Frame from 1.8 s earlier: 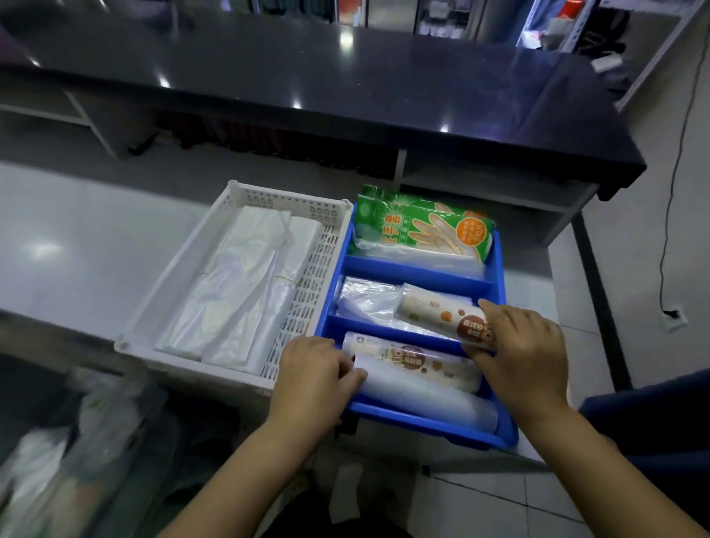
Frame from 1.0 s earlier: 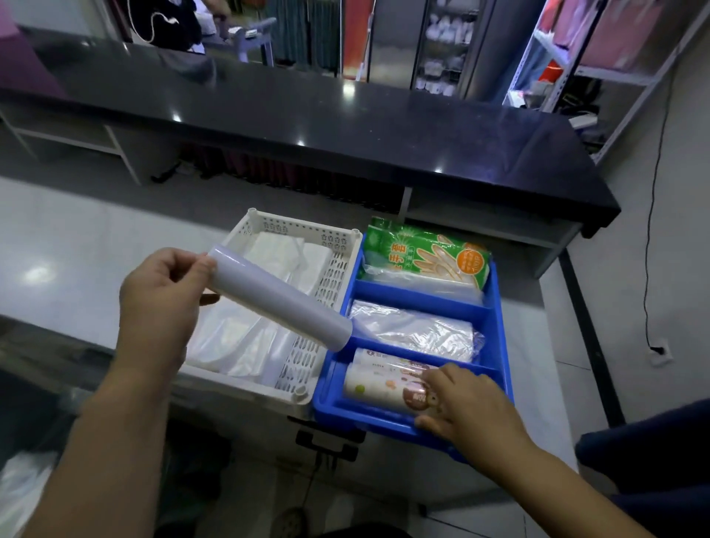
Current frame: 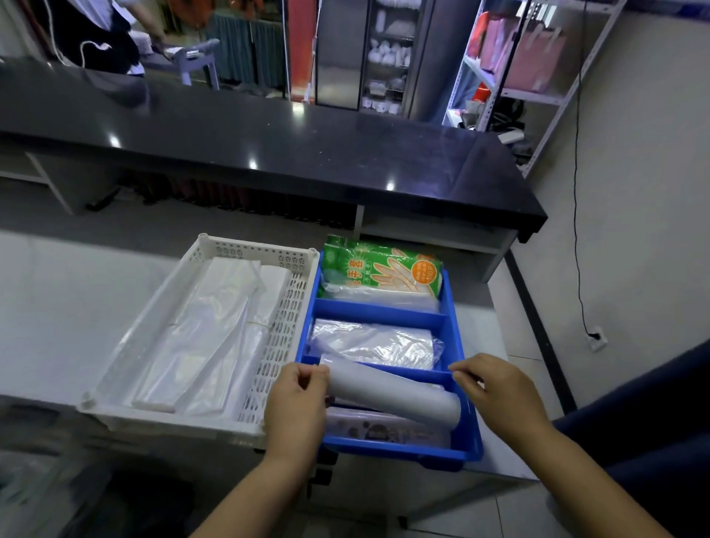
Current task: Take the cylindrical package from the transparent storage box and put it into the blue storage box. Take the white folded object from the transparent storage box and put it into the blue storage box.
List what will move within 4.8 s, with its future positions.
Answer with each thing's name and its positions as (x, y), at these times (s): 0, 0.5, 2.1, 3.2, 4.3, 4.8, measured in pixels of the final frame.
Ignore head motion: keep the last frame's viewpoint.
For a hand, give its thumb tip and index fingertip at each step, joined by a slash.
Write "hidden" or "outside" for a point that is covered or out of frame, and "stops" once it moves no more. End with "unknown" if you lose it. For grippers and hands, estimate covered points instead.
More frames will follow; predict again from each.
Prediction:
plain translucent plastic roll: (388, 392) (373, 395) hidden hidden hidden hidden
clear folded bag bundle: hidden hidden (28, 463) (28, 463) (28, 463) (15, 491)
left hand: (322, 367)/(326, 376) (321, 385)/(319, 392) outside outside outside outside
right hand: (453, 377)/(449, 371) (397, 424)/(388, 375) outside outside outside outside/(13, 477)

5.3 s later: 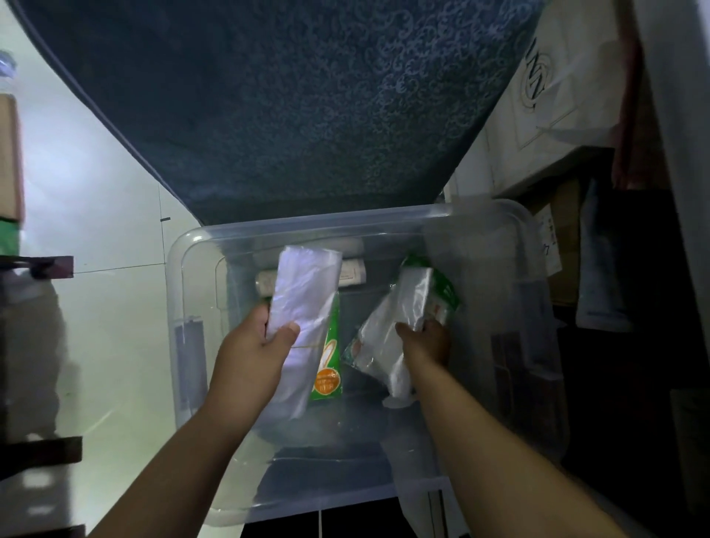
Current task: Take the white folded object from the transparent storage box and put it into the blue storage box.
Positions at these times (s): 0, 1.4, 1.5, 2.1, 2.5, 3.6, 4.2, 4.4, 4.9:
clear folded bag bundle: (409, 327) hidden hidden hidden hidden hidden hidden hidden outside

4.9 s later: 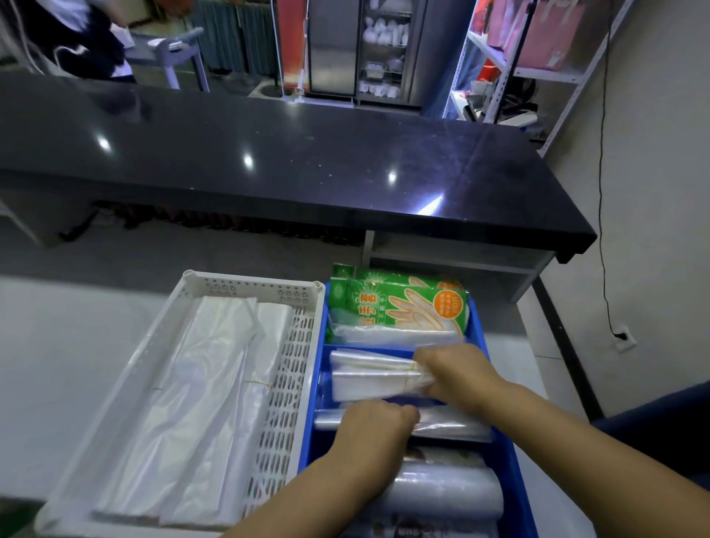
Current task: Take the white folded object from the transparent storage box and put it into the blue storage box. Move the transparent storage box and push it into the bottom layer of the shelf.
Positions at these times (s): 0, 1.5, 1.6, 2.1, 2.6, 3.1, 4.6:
white folded bag bundle: (399, 382) (404, 368) (403, 367) (391, 367) (407, 371) stops
crinkled clear plastic bag pack: (405, 422) (406, 404) (405, 401) (395, 399) (409, 397) stops
left hand: (405, 487)/(393, 458) (379, 387)/(386, 349) (377, 388)/(383, 358) (344, 389)/(349, 347) (339, 405)/(337, 366) (329, 411)/(329, 374) outside
right hand: (414, 386)/(416, 368) (430, 390)/(427, 358) (435, 391)/(432, 366) (436, 366)/(432, 345) (425, 328)/(422, 322) (434, 322)/(434, 307) outside

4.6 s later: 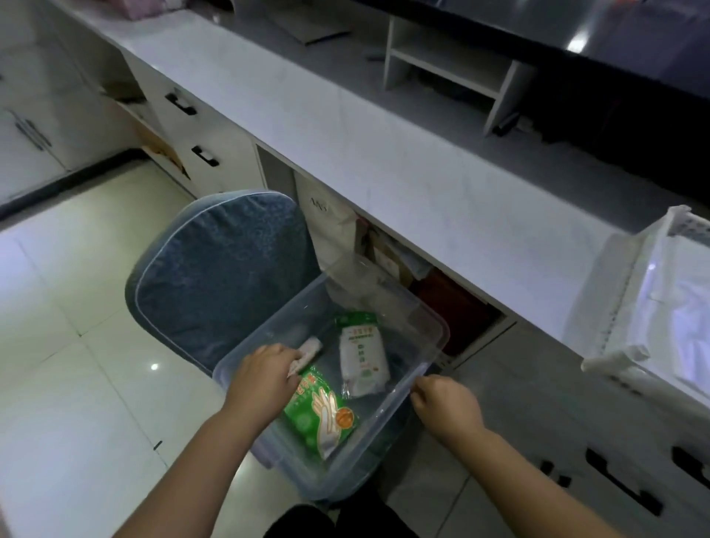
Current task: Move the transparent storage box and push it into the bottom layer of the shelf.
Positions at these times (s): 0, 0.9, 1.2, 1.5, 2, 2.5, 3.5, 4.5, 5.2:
transparent storage box: (333, 372) (319, 346) (318, 354) (330, 400) outside outside outside outside outside
left hand: (299, 368)/(302, 347) (279, 312)/(286, 293) (278, 313)/(279, 311) (292, 338)/(293, 339) (386, 513)/(383, 509) outside outside outside outside
right hand: (416, 388)/(423, 406) (369, 413)/(379, 408) (372, 416)/(373, 411) (387, 481)/(383, 474) outside outside unknown

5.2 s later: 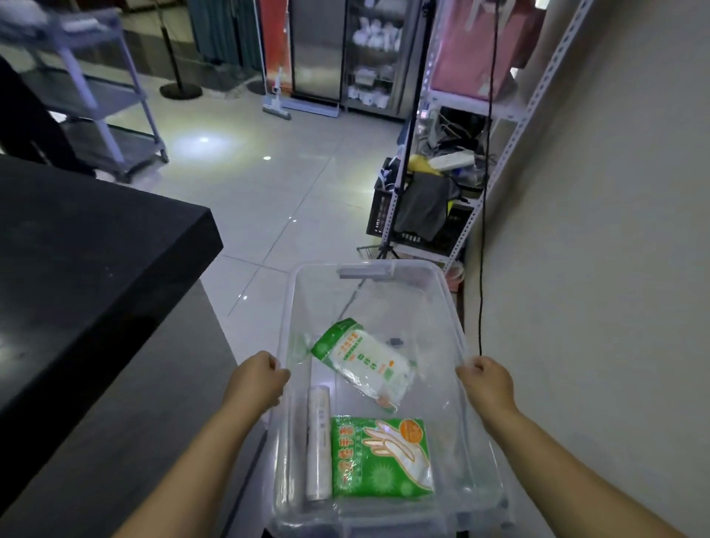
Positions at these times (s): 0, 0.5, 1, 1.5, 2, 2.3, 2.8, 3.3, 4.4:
transparent storage box: (379, 399) (355, 260) (347, 195) (295, 151) (273, 108) (293, 99) (319, 88) (334, 107) (354, 170)
left hand: (279, 373)/(275, 379) (288, 242)/(287, 245) (289, 186)/(288, 186) (246, 150)/(245, 147) (235, 99)/(235, 97) (261, 87)/(259, 89) (295, 79)/(295, 79) (316, 100)/(315, 101) (334, 166)/(335, 164)
right hand: (460, 370)/(463, 377) (417, 242)/(418, 247) (387, 181)/(387, 180) (325, 136)/(325, 139) (308, 105)/(308, 106) (323, 98)/(324, 100) (345, 92)/(346, 93) (354, 116)/(355, 117) (375, 177)/(376, 179)

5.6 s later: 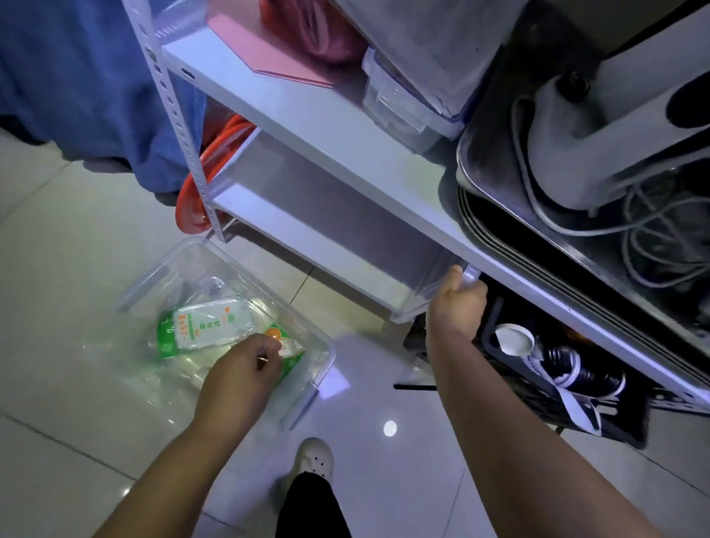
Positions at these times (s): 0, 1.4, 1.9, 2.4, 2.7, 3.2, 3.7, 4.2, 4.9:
transparent box lid: (435, 288) (218, 339) (225, 342) (222, 338) (221, 347) (227, 344) (226, 335) (231, 340) (230, 339)
left hand: (276, 355)/(283, 355) (172, 395)/(158, 403) (167, 420)/(166, 416) (153, 417)/(150, 422) (133, 356)/(115, 331) (135, 292)/(119, 295) (142, 301)/(129, 300) (132, 298)/(126, 302) (114, 360)/(97, 347)
right hand: (458, 267)/(461, 280) (257, 482)/(261, 451) (251, 483)/(248, 465) (245, 485)/(246, 464) (285, 422)/(303, 408) (299, 390)/(316, 385) (307, 374)/(320, 388) (307, 381)/(305, 389) (286, 428)/(294, 426)

